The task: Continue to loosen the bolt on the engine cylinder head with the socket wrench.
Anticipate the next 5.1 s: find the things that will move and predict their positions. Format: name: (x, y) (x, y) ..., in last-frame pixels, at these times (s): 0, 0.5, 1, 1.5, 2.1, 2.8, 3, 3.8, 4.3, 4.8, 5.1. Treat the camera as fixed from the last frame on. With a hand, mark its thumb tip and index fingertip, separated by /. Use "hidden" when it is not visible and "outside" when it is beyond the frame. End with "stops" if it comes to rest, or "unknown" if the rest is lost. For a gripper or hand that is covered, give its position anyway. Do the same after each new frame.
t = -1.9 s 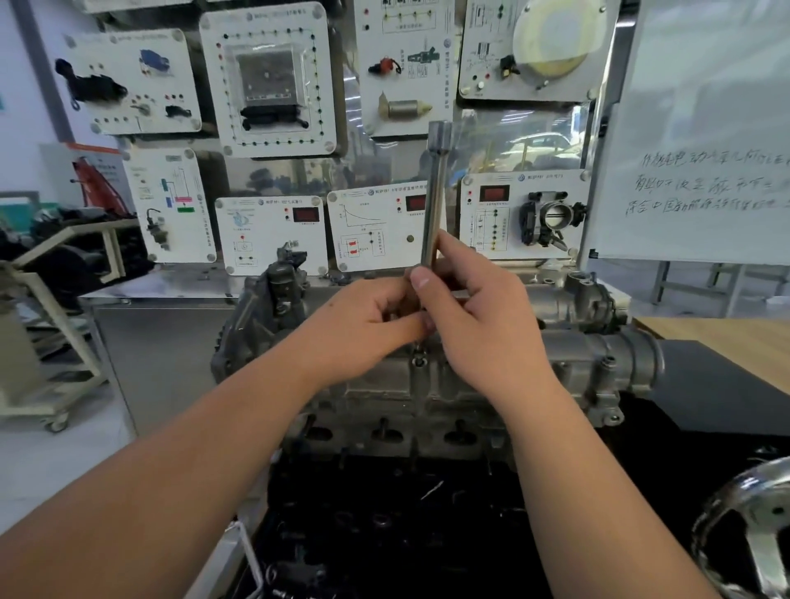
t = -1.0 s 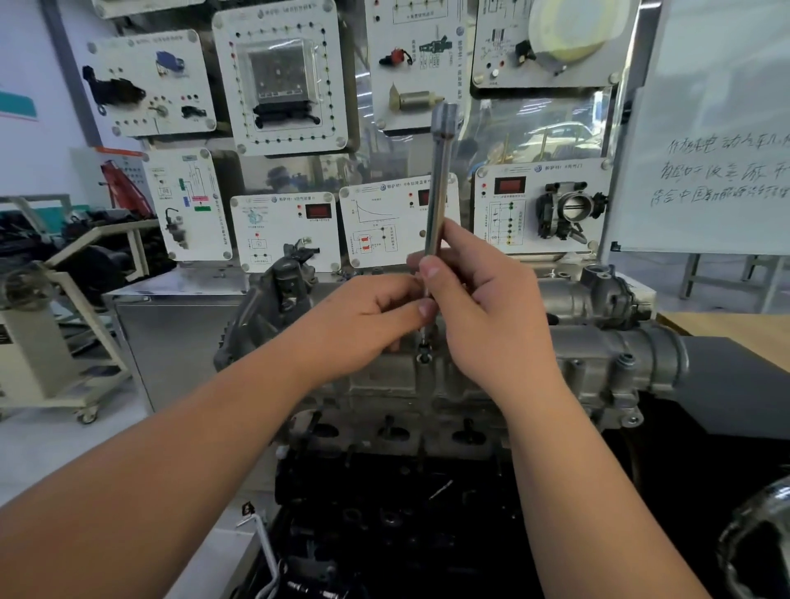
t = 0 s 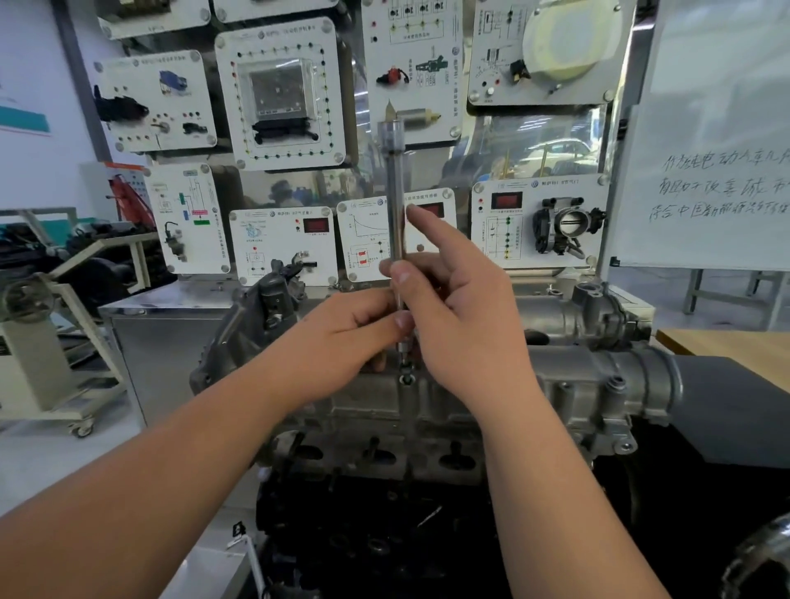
chrome socket wrench extension bar: (397, 242) (395, 242) (398, 241) (398, 242) (403, 239) (395, 240) (400, 239) (400, 239) (411, 239) (401, 239) (415, 237)
left hand: (415, 307)/(420, 334) (409, 313)/(410, 329) (413, 317)/(425, 331) (414, 317)/(423, 329) (418, 321)/(434, 302) (415, 310)/(438, 312) (416, 319)/(428, 326) (421, 326)/(440, 284) (421, 326)/(440, 310) (416, 319)/(429, 312) (412, 309)/(422, 324)
right hand: (401, 262)/(406, 203) (398, 278)/(399, 234) (396, 273)/(396, 223) (401, 278)/(403, 224) (387, 280)/(389, 237) (394, 281)/(396, 238) (396, 281)/(389, 246) (394, 286)/(400, 247) (393, 284)/(392, 249) (385, 285)/(398, 236) (407, 282)/(420, 209)

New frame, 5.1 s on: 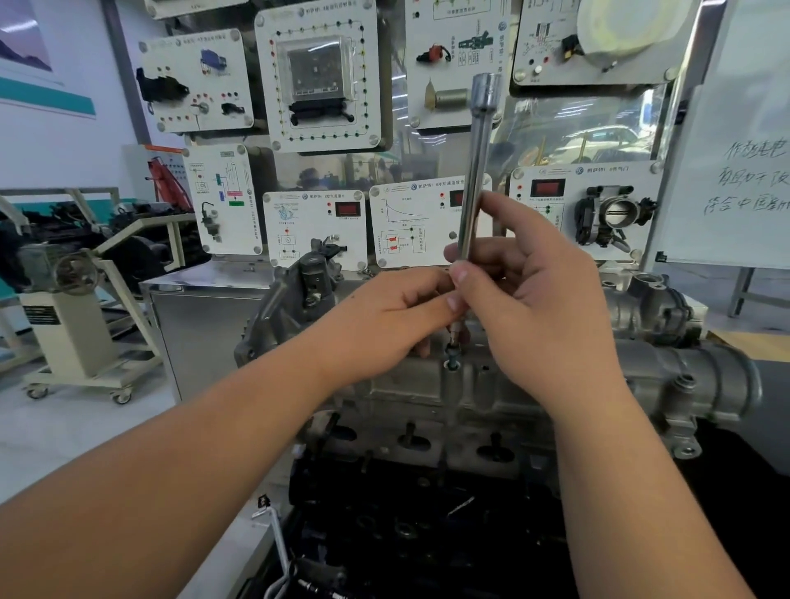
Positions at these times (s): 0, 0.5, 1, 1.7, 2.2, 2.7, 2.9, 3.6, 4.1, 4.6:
chrome socket wrench extension bar: (469, 216) (464, 218) (461, 228) (458, 229) stops
left hand: (462, 293)/(468, 309) (471, 298)/(465, 306) (484, 297)/(455, 316) (485, 291)/(479, 301) (465, 299)/(484, 303) (452, 286)/(480, 293) (461, 291)/(471, 301) (465, 285)/(467, 294) (461, 284)/(474, 293) (465, 281)/(482, 289)
right hand: (460, 263)/(477, 186) (452, 218)/(456, 185) (462, 119)/(430, 148) (453, 86)/(447, 124) (432, 73)/(433, 147) (439, 79)/(452, 121) (451, 74)/(444, 137) (452, 93)/(434, 122) (443, 94)/(441, 129) (437, 78)/(443, 131)

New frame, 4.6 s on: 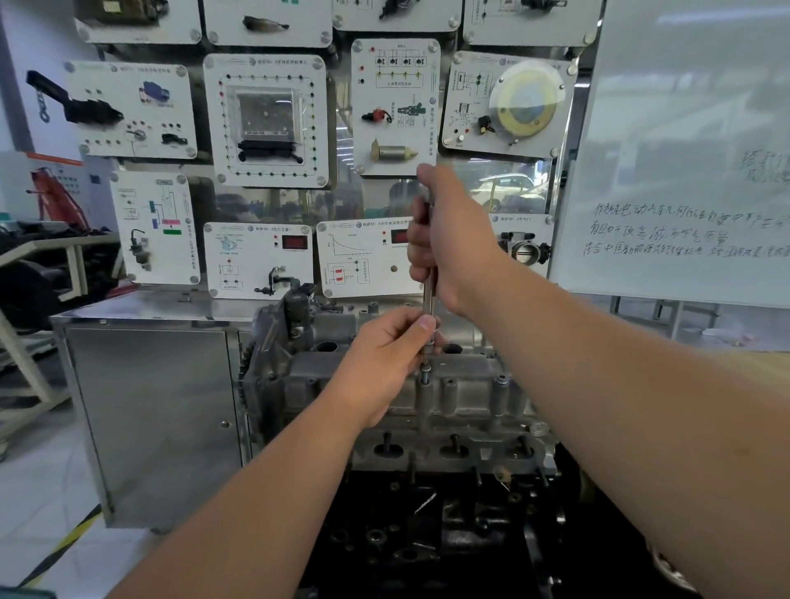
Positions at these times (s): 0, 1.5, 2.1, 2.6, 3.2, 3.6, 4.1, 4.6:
left hand: (437, 318)/(449, 324) (431, 314)/(449, 321) (428, 342)/(446, 342) (437, 347)/(440, 339) (437, 349)/(442, 343) (433, 345)/(437, 343) (441, 325)/(440, 349) (446, 318)/(445, 344)
right hand: (417, 178)/(424, 216) (428, 177)/(443, 219) (409, 183)/(430, 228) (413, 164)/(397, 198) (421, 157)/(402, 204) (419, 167)/(409, 205) (425, 164)/(409, 210) (436, 165)/(394, 198)

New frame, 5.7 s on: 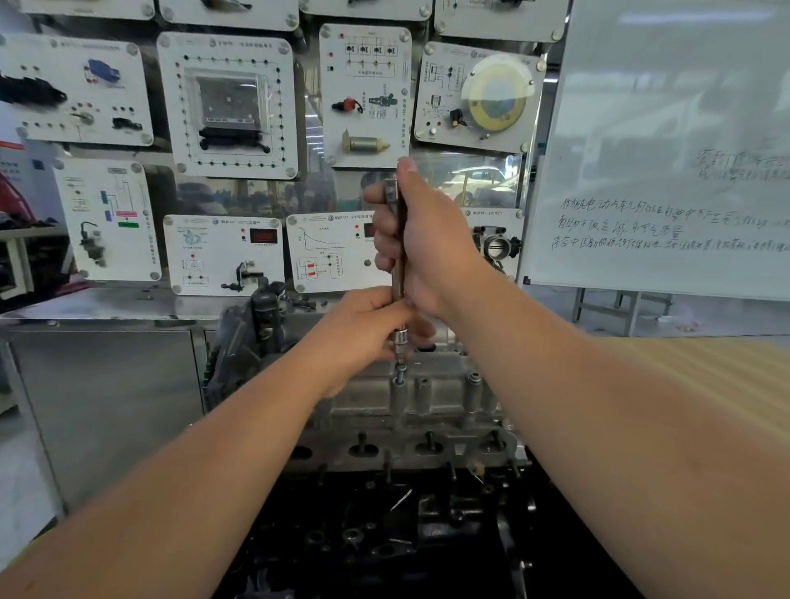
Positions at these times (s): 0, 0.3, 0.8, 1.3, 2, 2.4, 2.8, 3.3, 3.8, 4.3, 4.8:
left hand: (414, 303)/(425, 323) (414, 321)/(426, 327) (415, 320)/(414, 333) (402, 308)/(420, 328) (414, 312)/(416, 329) (406, 313)/(426, 328) (401, 313)/(428, 324) (399, 307)/(427, 319) (400, 313)/(429, 324) (401, 308)/(427, 318) (404, 306)/(429, 314)
right hand: (406, 163)/(368, 202) (413, 162)/(400, 200) (402, 163)/(386, 199) (405, 161)/(391, 192) (426, 164)/(388, 195) (409, 167)/(403, 200) (412, 167)/(402, 199) (414, 175)/(405, 204) (424, 182)/(390, 227) (399, 211)/(375, 222) (401, 222)/(384, 234)

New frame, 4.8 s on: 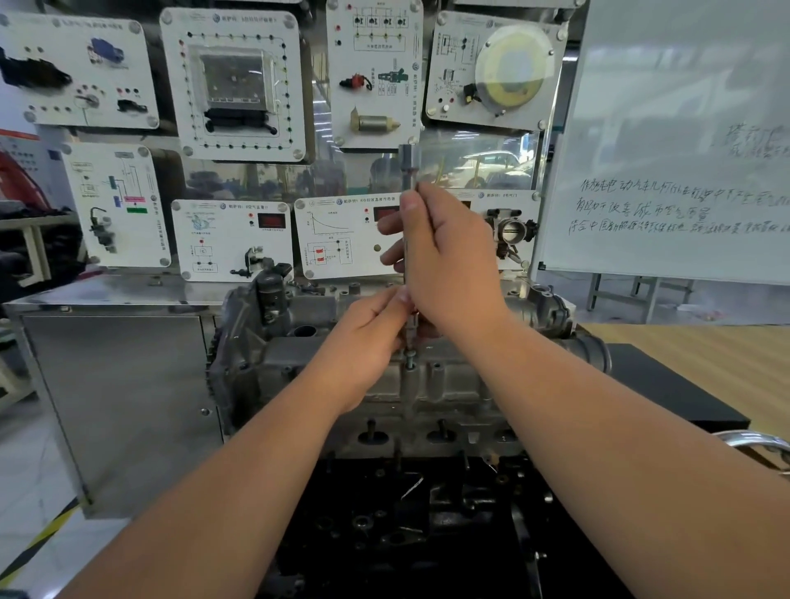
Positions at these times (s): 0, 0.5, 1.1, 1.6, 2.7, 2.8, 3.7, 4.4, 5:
chrome socket wrench extension bar: (410, 251) (414, 250) (412, 250) (413, 251) (426, 253) (417, 252) (425, 249) (416, 250) (410, 250)
left hand: (416, 286)/(443, 294) (409, 286)/(441, 289) (415, 298)/(444, 305) (415, 289)/(441, 300) (422, 295)/(436, 299) (421, 292)/(440, 299) (432, 304)/(424, 310) (421, 290)/(438, 299) (412, 289)/(439, 295)
right hand: (412, 193)/(394, 207) (408, 199)/(396, 231) (411, 198)/(389, 220) (417, 188)/(390, 216) (427, 191)/(418, 201) (421, 191)/(400, 211) (407, 202)/(410, 202) (415, 212)/(408, 194) (404, 217)/(398, 226)

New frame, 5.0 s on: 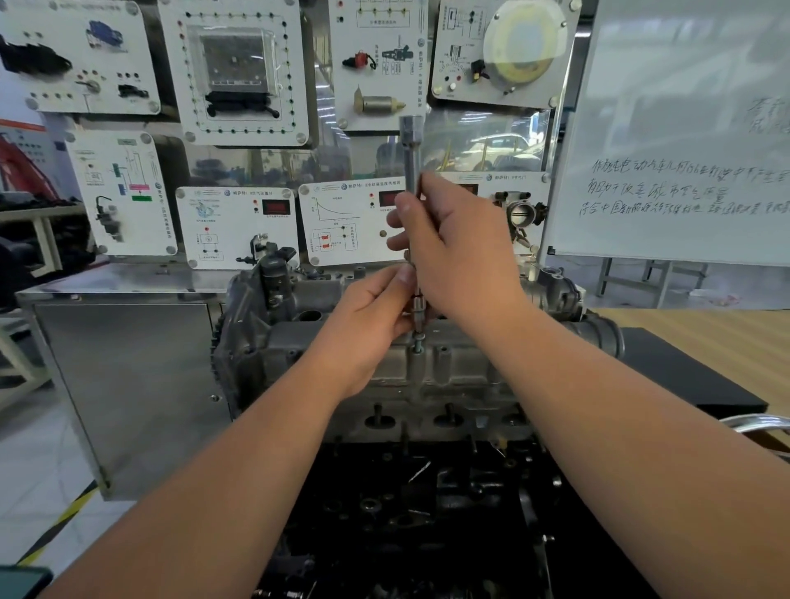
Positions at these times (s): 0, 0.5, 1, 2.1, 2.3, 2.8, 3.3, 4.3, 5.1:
chrome socket wrench extension bar: (415, 230) (415, 230) (418, 230) (418, 232) (427, 231) (431, 231) (429, 230) (419, 232) (429, 231)
left hand: (417, 271)/(446, 277) (420, 265)/(440, 284) (417, 267)/(441, 278) (415, 270)/(445, 276) (434, 272)/(437, 289) (427, 276)/(439, 287) (432, 276)/(437, 289) (418, 269)/(444, 283) (436, 275)/(438, 285)
right hand: (409, 195)/(402, 206) (402, 194)/(412, 152) (420, 198)/(409, 212) (407, 188)/(397, 220) (416, 184)/(419, 169) (427, 182)/(429, 162) (418, 193)/(425, 178) (410, 186)/(399, 209) (421, 173)/(418, 206)

